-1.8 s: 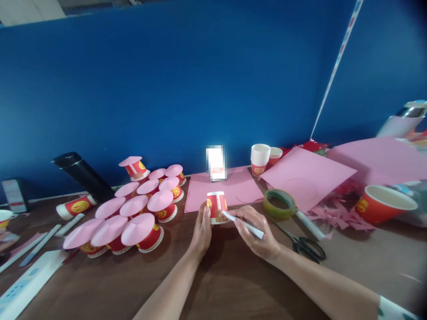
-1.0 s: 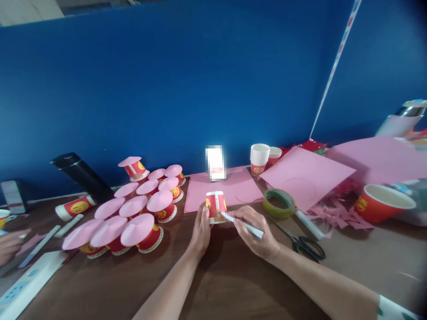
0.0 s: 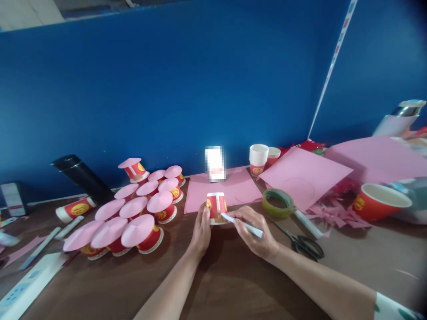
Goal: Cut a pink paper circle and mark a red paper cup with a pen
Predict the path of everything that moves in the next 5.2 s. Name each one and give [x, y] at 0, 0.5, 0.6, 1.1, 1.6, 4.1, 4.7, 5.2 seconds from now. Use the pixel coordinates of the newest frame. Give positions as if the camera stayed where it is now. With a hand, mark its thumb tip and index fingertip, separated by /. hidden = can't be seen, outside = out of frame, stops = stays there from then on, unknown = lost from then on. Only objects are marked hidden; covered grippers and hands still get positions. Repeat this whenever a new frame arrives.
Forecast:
white marker pen: [242, 225] [242, 224] [242, 225] [242, 225] [241, 227] [233, 217] [229, 214] [229, 214]

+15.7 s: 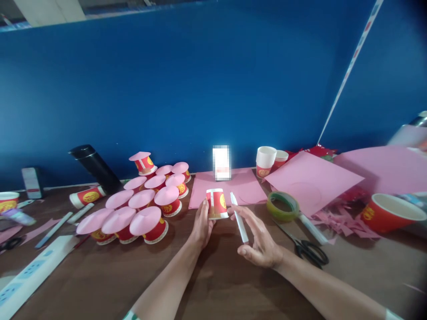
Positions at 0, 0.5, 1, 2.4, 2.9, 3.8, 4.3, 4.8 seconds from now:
white marker pen: [239, 218] [239, 211] [236, 209] [233, 211] [232, 214] [231, 215] [229, 217] [234, 209]
right hand: [241, 248]/[233, 210] [241, 215]/[237, 207] [242, 212]/[233, 206] [241, 214]/[230, 207] [240, 216]/[228, 208] [240, 218]/[228, 213] [240, 220]/[226, 215] [242, 213]/[234, 207]

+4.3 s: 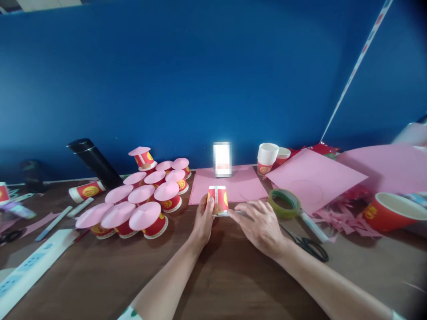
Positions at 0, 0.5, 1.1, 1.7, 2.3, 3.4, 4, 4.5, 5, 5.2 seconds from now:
white marker pen: [230, 213] [235, 206] [233, 210] [236, 206] [235, 206] [235, 209] [240, 205] [239, 199] [247, 220] [244, 223]
right hand: [240, 216]/[227, 211] [242, 209]/[234, 203] [239, 211]/[234, 205] [242, 209]/[236, 204] [241, 210]/[236, 204] [241, 212]/[235, 206] [245, 208]/[243, 197] [243, 211]/[235, 201] [241, 219]/[238, 219] [238, 223]/[233, 211]

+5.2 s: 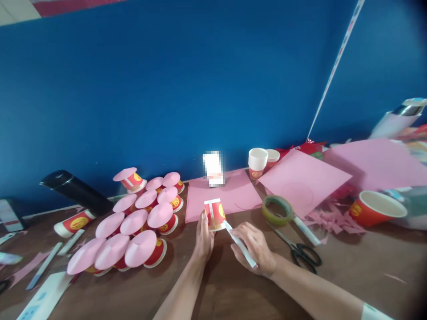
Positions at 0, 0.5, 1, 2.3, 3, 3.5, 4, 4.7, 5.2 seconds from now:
white marker pen: [241, 245] [239, 246] [236, 242] [238, 236] [239, 239] stops
right hand: [235, 244]/[229, 235] [234, 246]/[224, 231] [234, 244]/[223, 228] [237, 240]/[226, 225] stops

